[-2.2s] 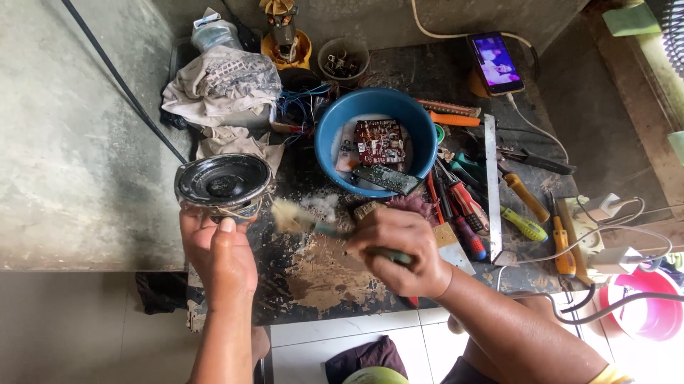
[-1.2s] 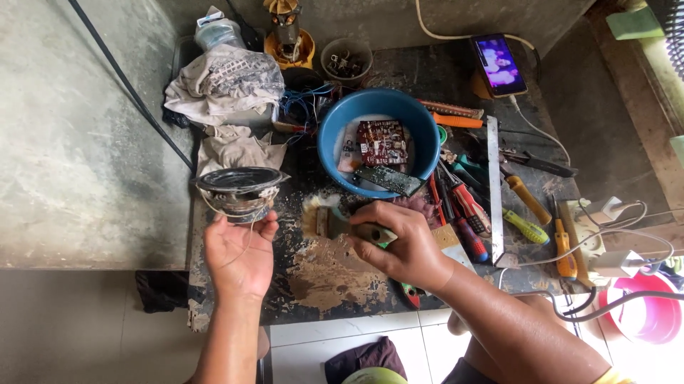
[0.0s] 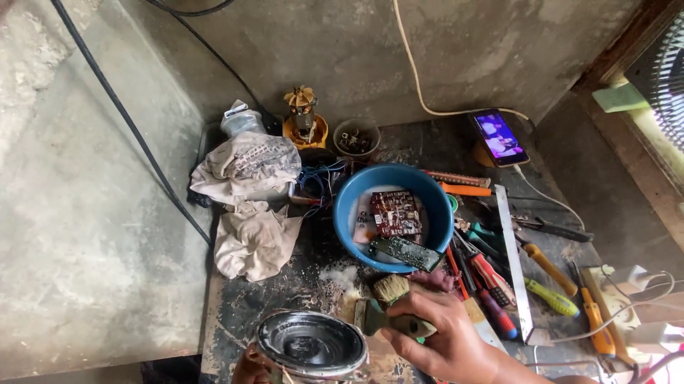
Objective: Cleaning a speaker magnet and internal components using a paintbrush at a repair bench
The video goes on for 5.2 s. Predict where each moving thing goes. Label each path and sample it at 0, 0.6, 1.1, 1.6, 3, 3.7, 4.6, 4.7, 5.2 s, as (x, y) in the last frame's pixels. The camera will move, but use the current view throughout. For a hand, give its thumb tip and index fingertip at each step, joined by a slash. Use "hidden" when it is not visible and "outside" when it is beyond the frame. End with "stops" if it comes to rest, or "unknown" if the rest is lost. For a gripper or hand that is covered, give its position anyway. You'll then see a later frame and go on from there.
small round black speaker: (308, 331) (306, 336) (276, 299) (279, 299) (257, 290) (270, 282) (299, 283) (301, 284) (289, 283)
worn gray-green paintbrush: (379, 318) (378, 323) (370, 321) (379, 329) (371, 324) (396, 323) (400, 361) outside (402, 359)
right hand: (382, 331)/(391, 319) (381, 334)/(388, 324) (373, 335)/(384, 324) (380, 341)/(389, 330) (372, 335)/(382, 321) (414, 337)/(429, 324) outside/(426, 370) outside outside/(427, 365)

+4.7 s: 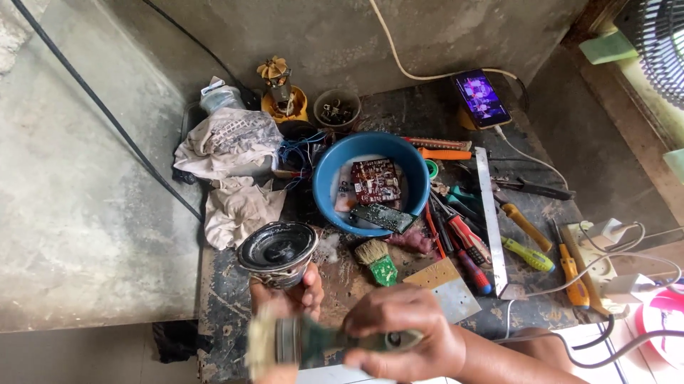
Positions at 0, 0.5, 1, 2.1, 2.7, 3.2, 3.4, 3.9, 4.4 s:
small round black speaker: (278, 252) (266, 251) (250, 251) (249, 251) (311, 266) stops
worn gray-green paintbrush: (315, 341) (335, 304) (353, 280) (365, 224) stops
left hand: (259, 272)/(306, 270) (247, 265)/(282, 255) (229, 271)/(271, 254) (228, 269)/(264, 249) (286, 276)/(328, 280) (282, 279)/(320, 296) (282, 278)/(323, 294) (282, 278)/(319, 288) (283, 277)/(318, 287)
right hand: (346, 363)/(355, 338) (353, 330)/(370, 312) (368, 296)/(383, 289) (366, 252)/(354, 241) (341, 269)/(332, 255) (334, 271)/(339, 263) (334, 272)/(341, 264) (333, 277)/(334, 265) (333, 276)/(333, 263)

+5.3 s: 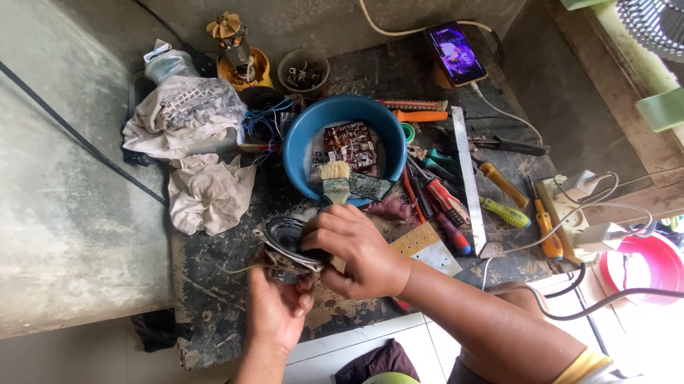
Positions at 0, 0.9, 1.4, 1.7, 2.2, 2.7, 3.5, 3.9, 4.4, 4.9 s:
small round black speaker: (291, 246) (292, 249) (285, 245) (274, 246) (268, 239) (286, 234) (291, 236) (295, 239) (287, 242) (289, 244)
left hand: (260, 254)/(299, 263) (264, 250)/(301, 259) (253, 252)/(294, 259) (247, 261)/(286, 254) (245, 258)/(273, 244) (276, 270)/(264, 248) (285, 268)/(263, 244) (294, 275)/(267, 245) (286, 278)/(254, 244) (289, 278)/(256, 246)
right hand: (327, 264)/(307, 250) (320, 279)/(292, 238) (317, 280)/(292, 241) (314, 289)/(286, 246) (316, 270)/(293, 232) (337, 254)/(309, 239) (337, 257)/(303, 233) (340, 269)/(305, 236) (335, 264)/(314, 257) (332, 286)/(295, 263)

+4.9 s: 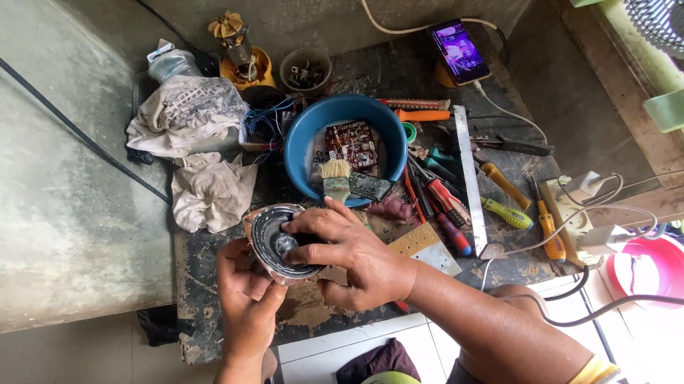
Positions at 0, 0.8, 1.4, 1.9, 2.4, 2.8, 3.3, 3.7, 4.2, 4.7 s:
small round black speaker: (285, 243) (288, 241) (288, 243) (282, 244) (280, 248) (283, 247) (284, 246) (284, 245) (252, 230) (240, 227)
left hand: (285, 277)/(254, 244) (293, 279)/(264, 248) (294, 277)/(266, 254) (290, 279)/(260, 265) (292, 281)/(258, 272) (296, 279)/(259, 273) (295, 282)/(263, 270) (289, 278)/(258, 263) (257, 261)/(222, 240) (220, 262)/(212, 221)
right hand: (327, 286)/(290, 262) (314, 269)/(302, 244) (312, 250)/(313, 242) (308, 252)/(316, 248) (312, 258)/(317, 257) (313, 258)/(317, 257) (313, 260)/(318, 256) (306, 260)/(312, 239) (331, 233)/(330, 225) (374, 216)/(374, 206)

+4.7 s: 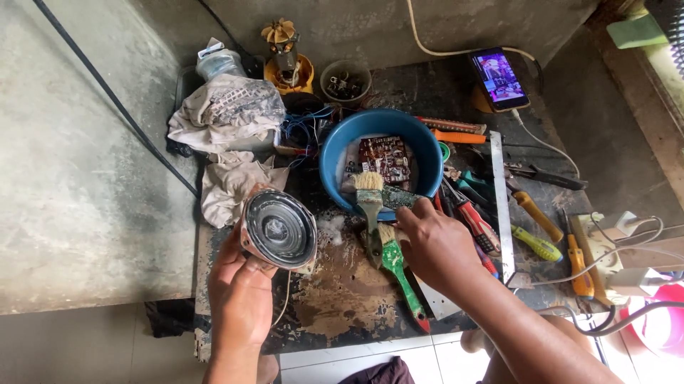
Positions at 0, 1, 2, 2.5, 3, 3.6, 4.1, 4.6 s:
small round black speaker: (279, 229) (282, 251) (280, 253) (275, 247) (267, 246) (258, 252) (272, 255) (273, 248)
worn gray-green paintbrush: (370, 205) (370, 205) (358, 197) (377, 198) (344, 240) (337, 205) (407, 151) (407, 151)
bright green paintbrush with red tip: (394, 261) (394, 261) (394, 261) (394, 261) (394, 261) (394, 261) (386, 260) (367, 276)
left hand: (258, 262)/(252, 220) (238, 267)/(258, 243) (235, 264)/(256, 242) (234, 261)/(251, 242) (221, 256)/(246, 244) (214, 269)/(234, 246) (236, 257)/(254, 242) (233, 246)/(251, 247)
right hand: (404, 232)/(404, 221) (374, 237)/(358, 224) (362, 229)/(346, 220) (389, 227)/(373, 211) (393, 267)/(382, 253) (379, 221)/(379, 215) (397, 271)/(362, 271) (370, 281)/(374, 279)

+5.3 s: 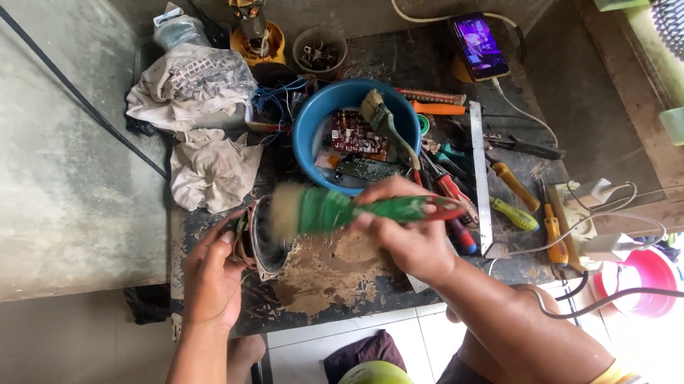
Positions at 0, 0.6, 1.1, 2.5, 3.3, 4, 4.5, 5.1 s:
small round black speaker: (262, 238) (253, 239) (253, 244) (268, 249) (253, 245) (277, 247) (270, 248) (283, 255)
bright green paintbrush with red tip: (342, 210) (326, 234) (328, 209) (343, 229) (319, 238) (329, 230) (314, 226) (289, 246)
left hand: (231, 238)/(244, 214) (221, 238)/(235, 214) (218, 240)/(218, 255) (232, 246)/(246, 243) (253, 251)/(232, 224) (278, 265)/(264, 231) (276, 267)/(267, 238) (281, 279)/(283, 251)
right hand: (355, 222)/(354, 215) (342, 247)/(334, 243) (342, 230)/(333, 231) (339, 245)/(351, 244) (331, 260)/(338, 254) (347, 238)/(345, 230) (342, 232)/(346, 225) (340, 236)/(341, 232)

